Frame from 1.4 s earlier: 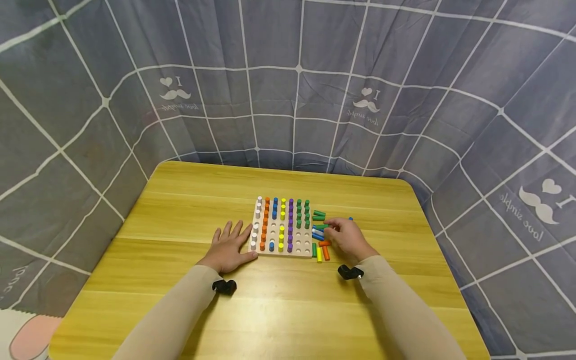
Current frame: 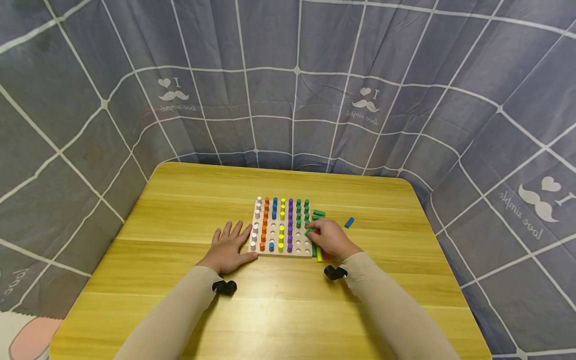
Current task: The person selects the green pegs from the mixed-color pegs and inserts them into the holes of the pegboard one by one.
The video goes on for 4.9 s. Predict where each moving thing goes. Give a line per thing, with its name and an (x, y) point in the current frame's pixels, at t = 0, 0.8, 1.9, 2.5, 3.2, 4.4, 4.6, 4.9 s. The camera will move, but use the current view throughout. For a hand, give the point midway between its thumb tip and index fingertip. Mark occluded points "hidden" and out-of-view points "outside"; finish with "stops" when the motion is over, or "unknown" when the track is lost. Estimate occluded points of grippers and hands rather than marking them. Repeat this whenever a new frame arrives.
right hand: (304, 233) (300, 235) (312, 238) (328, 229) (313, 249) stops

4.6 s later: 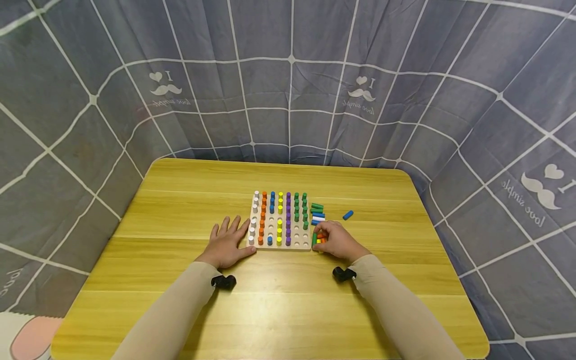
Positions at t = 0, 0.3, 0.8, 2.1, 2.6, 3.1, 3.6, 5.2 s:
green wooden peg: (314, 239) (314, 239) (313, 240) (308, 220) (307, 217) (304, 218) (303, 218) (300, 222)
right hand: (310, 243) (310, 242) (310, 240) (306, 221) (303, 219) (300, 219) (299, 220) (293, 224)

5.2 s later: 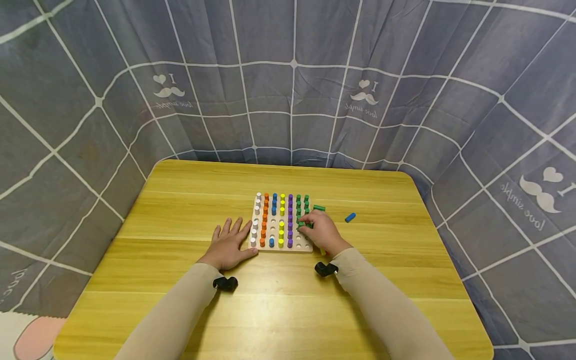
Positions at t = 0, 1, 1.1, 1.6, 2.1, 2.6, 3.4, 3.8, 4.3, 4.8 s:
right hand: (295, 226) (295, 227) (295, 228) (296, 230) (323, 212) (328, 209) (323, 209) (324, 212) (330, 216) (330, 216)

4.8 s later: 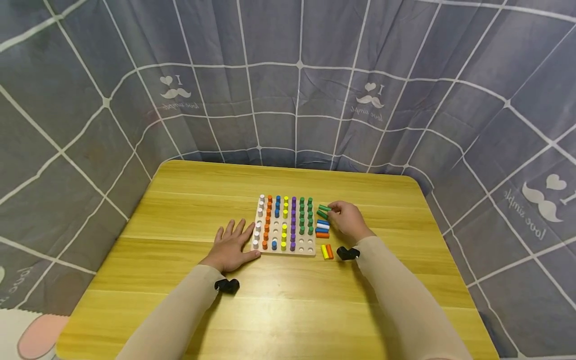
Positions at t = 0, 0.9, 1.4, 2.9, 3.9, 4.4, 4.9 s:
green wooden peg: (322, 214) (323, 221) (316, 232) (314, 239) (311, 236) (311, 237) (310, 242)
right hand: (325, 211) (324, 222) (318, 234) (311, 241) (306, 241) (306, 242) (311, 240)

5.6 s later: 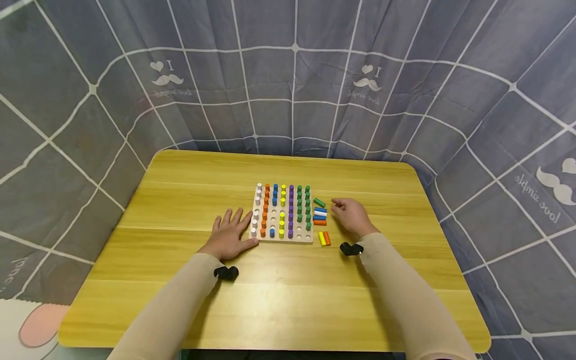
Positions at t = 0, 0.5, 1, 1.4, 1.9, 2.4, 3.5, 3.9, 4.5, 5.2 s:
green wooden peg: (320, 202) (320, 202) (319, 203) (320, 202) (321, 201) (322, 201) (319, 216) (306, 222) (302, 226) (300, 227)
right hand: (329, 204) (321, 205) (320, 206) (319, 205) (320, 203) (323, 203) (317, 217) (304, 224) (298, 228) (296, 227)

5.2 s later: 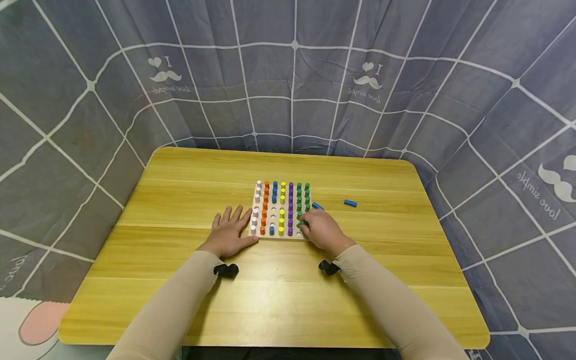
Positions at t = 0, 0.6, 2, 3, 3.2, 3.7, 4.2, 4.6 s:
blue wooden peg: (350, 203) (350, 203) (350, 203) (350, 203) (351, 202) (348, 207) (337, 208) (319, 221)
right hand: (297, 224) (293, 224) (295, 222) (352, 199) (349, 201) (345, 208) (331, 211) (314, 228)

